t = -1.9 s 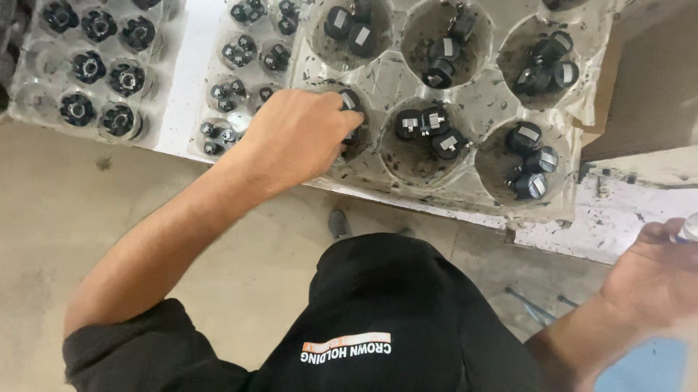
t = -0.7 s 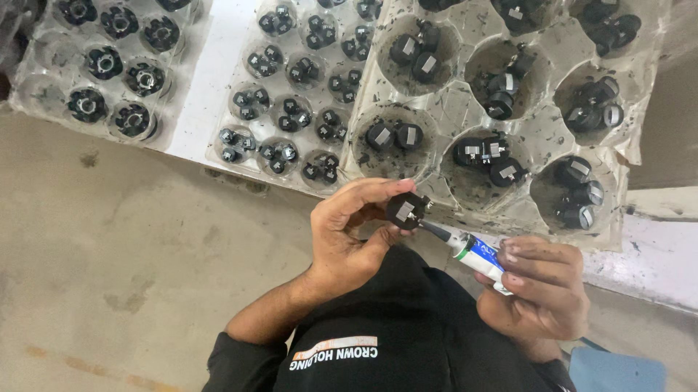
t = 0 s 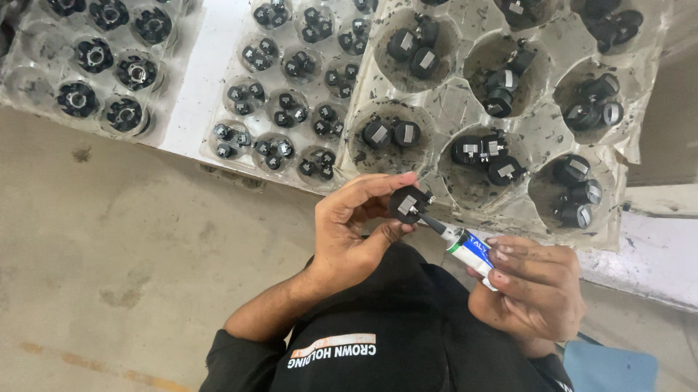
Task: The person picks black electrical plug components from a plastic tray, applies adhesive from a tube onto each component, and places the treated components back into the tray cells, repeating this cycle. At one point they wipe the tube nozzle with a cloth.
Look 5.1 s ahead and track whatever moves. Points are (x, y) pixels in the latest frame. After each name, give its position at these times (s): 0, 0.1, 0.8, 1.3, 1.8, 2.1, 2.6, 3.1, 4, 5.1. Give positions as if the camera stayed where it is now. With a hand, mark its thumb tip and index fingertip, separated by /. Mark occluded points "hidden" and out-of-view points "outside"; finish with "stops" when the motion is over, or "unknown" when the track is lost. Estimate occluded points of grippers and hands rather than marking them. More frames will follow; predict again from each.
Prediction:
white adhesive tube with black nozzle: (469, 248) (471, 249) (500, 260) (481, 252) (476, 253) (486, 253) (560, 263) (547, 249) (477, 265) (460, 277)
round black plug component: (408, 205) (408, 204) (417, 221) (420, 228) (411, 226) (401, 226) (394, 162) (400, 168) stops
round black plug component: (376, 133) (376, 133) (376, 133) (376, 133) (376, 133) (376, 133) hidden hidden (402, 224) (397, 224)
left hand: (402, 222)/(409, 179) (402, 222)/(409, 178) (410, 243)/(417, 199) (410, 247)/(422, 206) (396, 250)/(419, 212) (391, 245)/(411, 205) (379, 176)/(404, 151) (377, 146)/(395, 133) (396, 240)/(400, 204) (388, 243)/(388, 204)
right hand: (474, 262)/(499, 270) (475, 265)/(498, 271) (511, 263)/(547, 271) (485, 258)/(520, 268) (483, 256)/(515, 266) (495, 256)/(531, 266) (567, 280)/(608, 284) (561, 265)/(604, 268) (477, 273)/(517, 281) (457, 302)/(492, 299)

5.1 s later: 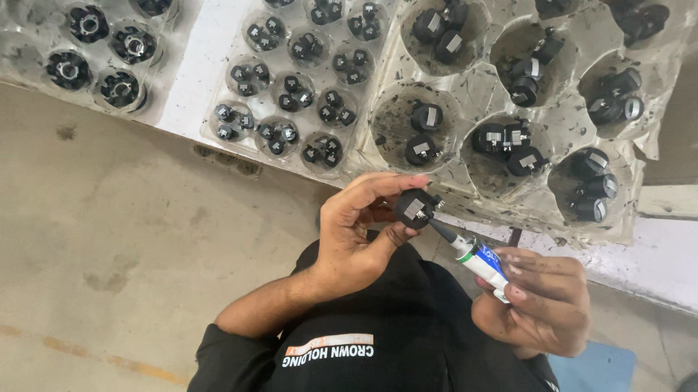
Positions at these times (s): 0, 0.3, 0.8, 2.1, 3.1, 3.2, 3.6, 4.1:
white adhesive tube with black nozzle: (482, 262) (477, 254) (482, 250) (571, 258) (552, 262) (540, 266) (520, 278) (509, 276)
round black plug component: (414, 208) (412, 212) (420, 221) (395, 124) (389, 125) stops
round black plug component: (428, 118) (428, 118) (428, 118) (428, 118) (435, 207) (414, 218) (439, 219) (445, 223)
left hand: (411, 225)/(417, 184) (411, 231)/(414, 186) (410, 239)/(424, 200) (384, 148)/(373, 116) (452, 234)/(450, 194) (450, 226)/(439, 199) (461, 242)/(458, 190) (443, 236)/(460, 197)
right hand: (477, 286)/(515, 284) (482, 261)/(518, 278) (491, 252)/(523, 268) (576, 272)/(616, 283) (555, 270)/(601, 287) (545, 272)/(591, 289) (524, 285)/(565, 299) (507, 280)/(552, 293)

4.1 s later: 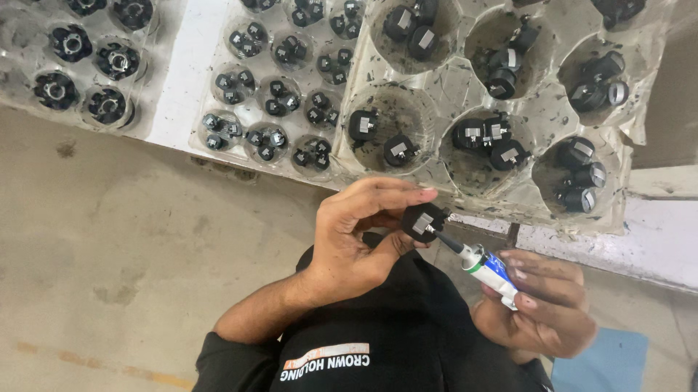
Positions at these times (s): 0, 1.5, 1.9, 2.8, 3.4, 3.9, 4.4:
white adhesive tube with black nozzle: (490, 272) (494, 258) (490, 253) (520, 265) (516, 254) (534, 247) (516, 239)
round black plug component: (422, 221) (433, 229) (425, 224) (396, 76) (390, 102) (398, 105) (398, 105)
round black plug component: (422, 42) (422, 42) (422, 42) (422, 42) (422, 42) (407, 105) (386, 189)
left hand: (416, 235)/(428, 196) (421, 245)/(436, 203) (412, 238)/(429, 201) (380, 85)/(403, 56) (371, 87)/(411, 95) (401, 44)/(423, 38) (395, 201)/(380, 146)
right hand: (488, 276)/(532, 288) (506, 254)/(545, 269) (495, 251)/(535, 268) (527, 269)/(572, 289) (522, 262)/(568, 279) (545, 263)/(586, 274) (513, 248)/(560, 258)

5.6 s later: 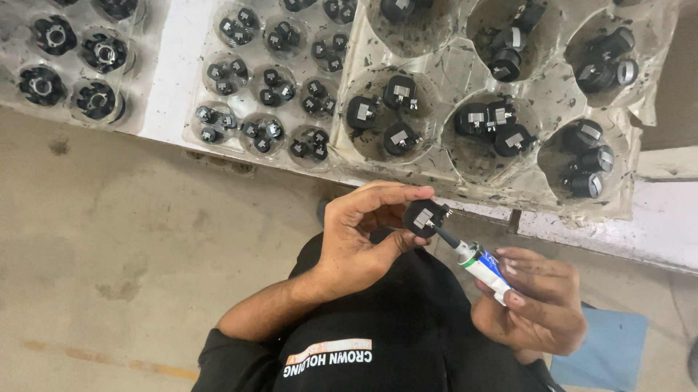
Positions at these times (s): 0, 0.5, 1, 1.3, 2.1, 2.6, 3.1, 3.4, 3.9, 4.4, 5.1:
white adhesive tube with black nozzle: (483, 269) (481, 270) (488, 254) (482, 260) (495, 256) (562, 255) (560, 256) (585, 255) (554, 230) (478, 241) (461, 256)
round black plug component: (423, 218) (416, 215) (418, 225) (422, 235) (421, 231) (413, 27) (431, 32) stops
round black plug component: (397, 7) (397, 7) (397, 7) (397, 7) (397, 7) (399, 6) (401, 6) (403, 6) (394, 46) (394, 199) (393, 208)
left hand: (419, 236)/(426, 192) (413, 233)/(418, 191) (416, 241)/(419, 200) (416, 251)/(422, 212) (415, 254)/(426, 212) (403, 47)/outside (407, 33)/outside (386, 5)/outside (392, 78)/(374, 32) (400, 210)/(400, 179) (393, 223)/(395, 181)
right hand: (480, 271)/(513, 288) (479, 274)/(511, 289) (495, 255)/(536, 271) (487, 257)/(528, 276) (501, 258)/(543, 273) (576, 263)/(608, 275) (573, 265)/(604, 278) (591, 264)/(627, 271) (560, 238)/(588, 246) (475, 242)/(524, 253) (455, 267)/(490, 269)

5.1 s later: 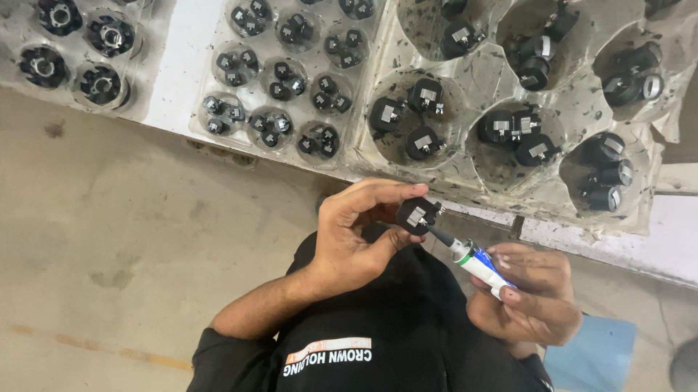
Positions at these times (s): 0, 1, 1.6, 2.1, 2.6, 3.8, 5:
white adhesive tube with black nozzle: (480, 267) (503, 265) (488, 252) (533, 267) (546, 265) (576, 260) (545, 272)
round black plug component: (416, 216) (429, 223) (427, 220) (419, 222) (422, 8) (424, 14) (424, 14)
round black plug component: (453, 5) (453, 5) (453, 5) (453, 5) (453, 5) (513, 188) (494, 220)
left hand: (414, 230)/(421, 189) (426, 243)/(430, 202) (415, 239)/(431, 201) (417, 239)/(421, 193) (430, 26)/outside (507, 212)/(497, 182) (480, 230)/(501, 193)
right hand: (472, 277)/(510, 282) (504, 263)/(550, 276) (490, 250)/(530, 265) (537, 266)/(587, 284) (553, 271)/(597, 289) (577, 267)/(620, 284) (540, 280)/(592, 292)

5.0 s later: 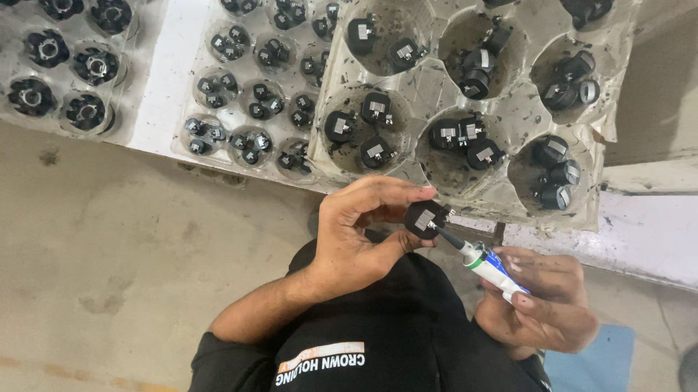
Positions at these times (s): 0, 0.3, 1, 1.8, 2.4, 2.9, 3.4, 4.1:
white adhesive tube with black nozzle: (491, 269) (490, 269) (497, 272) (506, 269) (548, 281) (548, 274) (556, 272) (522, 288)
round black plug component: (424, 219) (421, 216) (429, 242) (415, 243) (414, 121) (413, 27) (405, 26) (405, 26)
round black plug component: (444, 134) (444, 134) (444, 134) (444, 134) (444, 134) (444, 134) (453, 145) (449, 234)
left hand: (419, 230)/(431, 193) (412, 232)/(424, 192) (422, 259)/(432, 215) (409, 254)/(419, 209) unknown
right hand: (489, 278)/(529, 285) (483, 278)/(527, 284) (508, 268)/(548, 288) (512, 264)/(561, 292) (555, 288)/(600, 315) (553, 282)/(591, 305) (566, 280)/(601, 303) (527, 282)/(576, 309)

